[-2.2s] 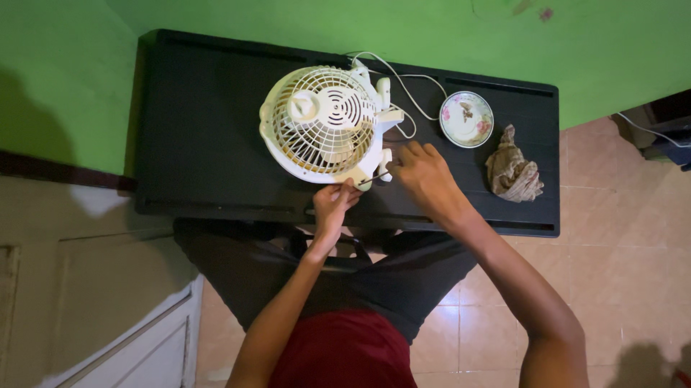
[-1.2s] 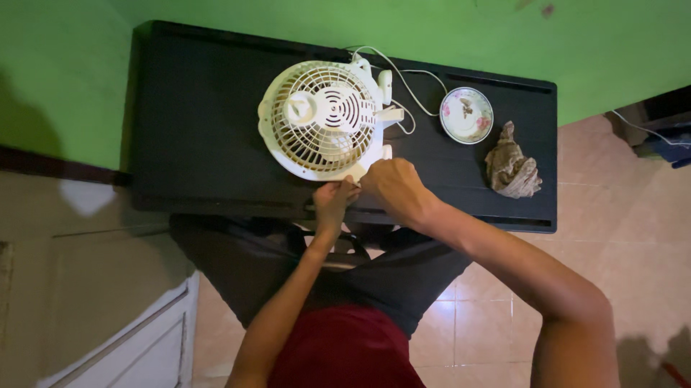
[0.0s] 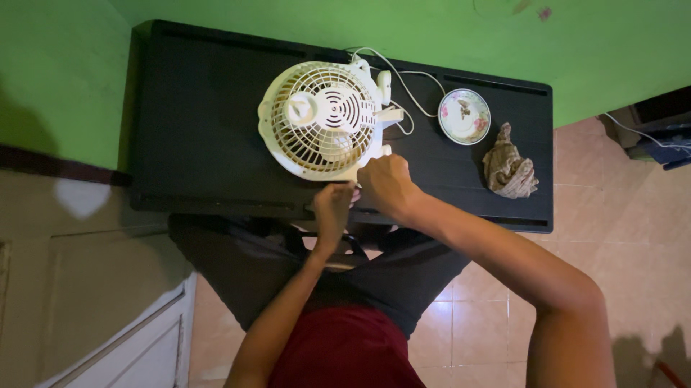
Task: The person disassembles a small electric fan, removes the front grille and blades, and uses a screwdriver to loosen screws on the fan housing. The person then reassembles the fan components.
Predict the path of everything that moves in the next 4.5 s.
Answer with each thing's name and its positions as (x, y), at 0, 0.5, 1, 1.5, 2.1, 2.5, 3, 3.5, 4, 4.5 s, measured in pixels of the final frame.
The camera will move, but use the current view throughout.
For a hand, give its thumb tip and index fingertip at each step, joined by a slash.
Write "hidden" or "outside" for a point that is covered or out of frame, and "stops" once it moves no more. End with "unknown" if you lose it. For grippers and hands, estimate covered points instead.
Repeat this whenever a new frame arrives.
left hand: (352, 184)/(354, 187) (357, 188)/(353, 179) (358, 186)/(359, 174) stops
right hand: (367, 189)/(372, 184) (370, 188)/(363, 184) (368, 188)/(365, 185) (375, 187)/(373, 186) (379, 184)/(377, 180) (382, 186)/(381, 184) (376, 188)/(372, 183) (382, 198)/(377, 191) (374, 191)/(365, 183) (378, 189)/(366, 180)

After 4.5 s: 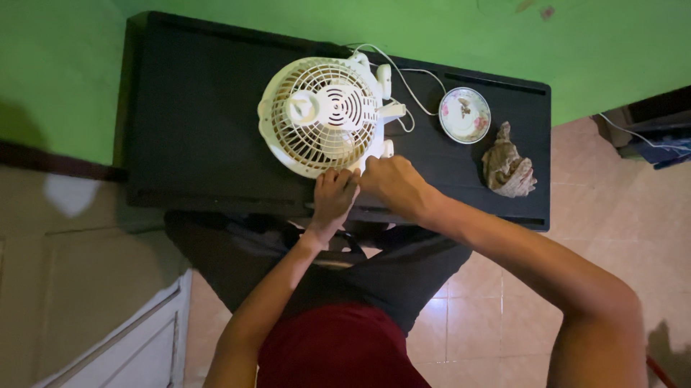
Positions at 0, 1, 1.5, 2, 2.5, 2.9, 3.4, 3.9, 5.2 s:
left hand: (358, 183)/(358, 170) (360, 183)/(359, 171) (361, 182)/(359, 170) (361, 183)/(360, 172) (360, 182)/(361, 169) (360, 180)/(358, 176) (362, 183)/(362, 168) (361, 182)/(361, 171) (379, 130)/(359, 82)
right hand: (378, 186)/(366, 177) (377, 187)/(370, 181) (381, 189)/(376, 186) (379, 187)/(372, 181) (380, 182)/(377, 177) (376, 184)/(370, 180) (386, 185)/(384, 183) (378, 189)/(367, 182) (397, 179)/(396, 176)

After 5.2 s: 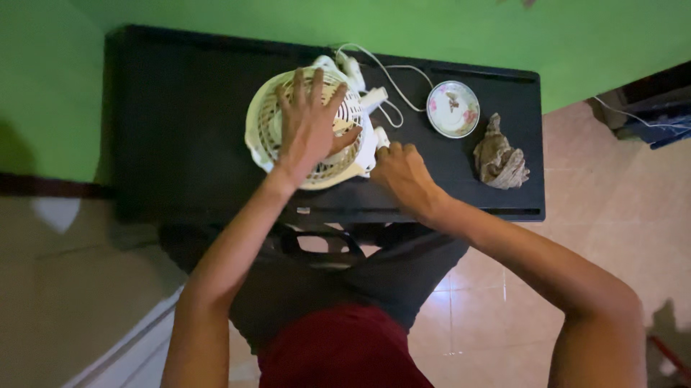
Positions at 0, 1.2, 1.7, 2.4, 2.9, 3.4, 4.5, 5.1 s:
small white electric fan: (311, 127) (311, 160) stops
left hand: (368, 130)/(345, 81) (360, 150)/(321, 113) stops
right hand: (391, 178)/(389, 175) (401, 168)/(399, 165) (394, 163)/(399, 162) (405, 173)/(406, 171) (410, 177)/(412, 176) (416, 177)/(411, 167) (402, 185)/(404, 184) (404, 186)/(403, 183)

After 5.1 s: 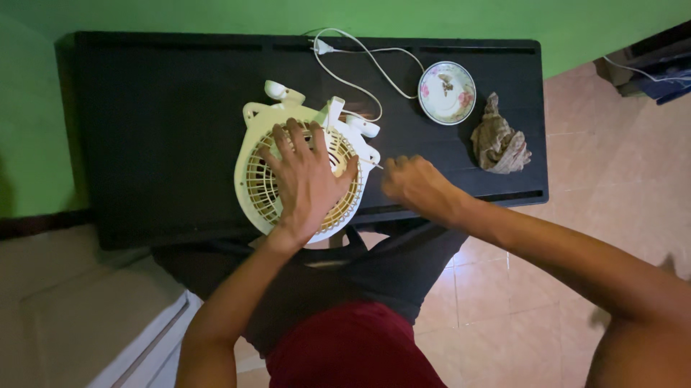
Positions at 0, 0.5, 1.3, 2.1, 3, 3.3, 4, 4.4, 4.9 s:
small white electric fan: (300, 171) (302, 173) (303, 171) (303, 170) (304, 167) (301, 168) (318, 158) (317, 145) (314, 150)
thin screwdriver: (382, 168) (389, 169) (387, 166) (383, 164) (385, 160) (390, 161) (413, 162) (404, 161) (442, 159)
left hand: (354, 159)/(308, 123) (355, 159)/(308, 122) (356, 158)/(310, 121) (356, 158)/(308, 120) (357, 156)/(310, 119) (358, 157)/(310, 118) (373, 142)/(355, 100) (375, 108)/(361, 99) (369, 164)/(373, 156)
right hand: (401, 188)/(400, 185) (399, 177)/(399, 173) (404, 181)/(399, 171) (403, 180)/(398, 175) (401, 176)/(396, 171) (393, 162)/(404, 166) (398, 172)/(400, 174) (390, 173)/(386, 176) (441, 170)/(441, 179)

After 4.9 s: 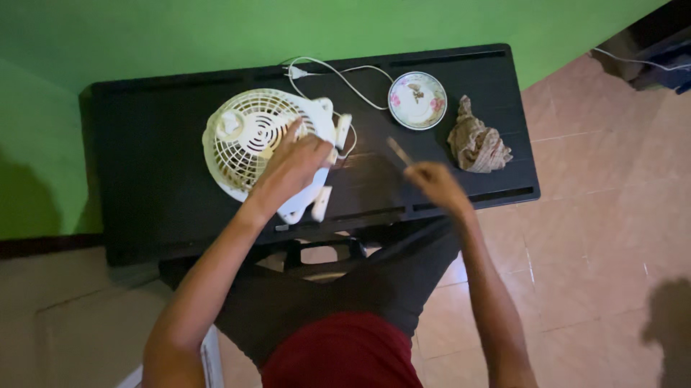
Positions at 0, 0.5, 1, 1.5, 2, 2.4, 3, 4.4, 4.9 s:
thin screwdriver: (406, 158) (426, 95) (425, 95) (420, 97) (424, 92) (351, 116) (348, 124) (376, 129) (363, 133)
left hand: (324, 162)/(325, 153) (309, 145)/(293, 113) (300, 155)/(291, 118) stops
right hand: (406, 168)/(409, 178) (422, 101)/(428, 100) (421, 101)/(428, 98) (416, 100)/(422, 98) (416, 103)/(419, 103) (348, 131)/(347, 128) (345, 137)/(346, 134) (378, 132)/(379, 128) (376, 132)/(374, 133)

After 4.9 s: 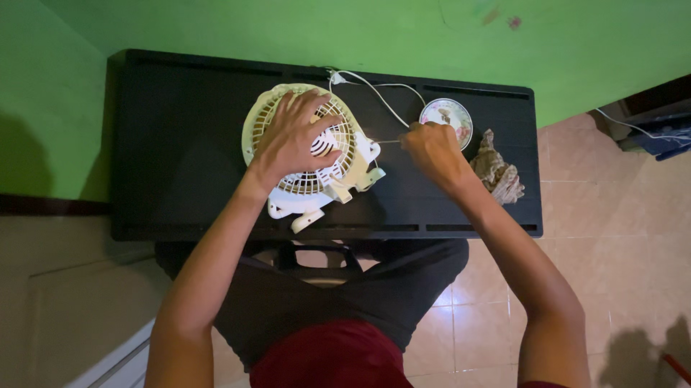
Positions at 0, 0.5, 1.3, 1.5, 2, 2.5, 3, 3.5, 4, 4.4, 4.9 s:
thin screwdriver: (398, 141) (398, 141) (363, 135) (364, 134) (367, 132) (369, 130) hidden hidden hidden (367, 130) (367, 130)
right hand: (412, 143)/(409, 143) (412, 144)/(410, 145) (376, 160)/(382, 151) (378, 159)/(381, 147) (379, 154)/(381, 148) (383, 140)/(383, 140) (377, 137)/(377, 137) (380, 135)/(378, 137) (381, 134)/(380, 131) (380, 138)/(382, 139) (379, 134)/(382, 137)

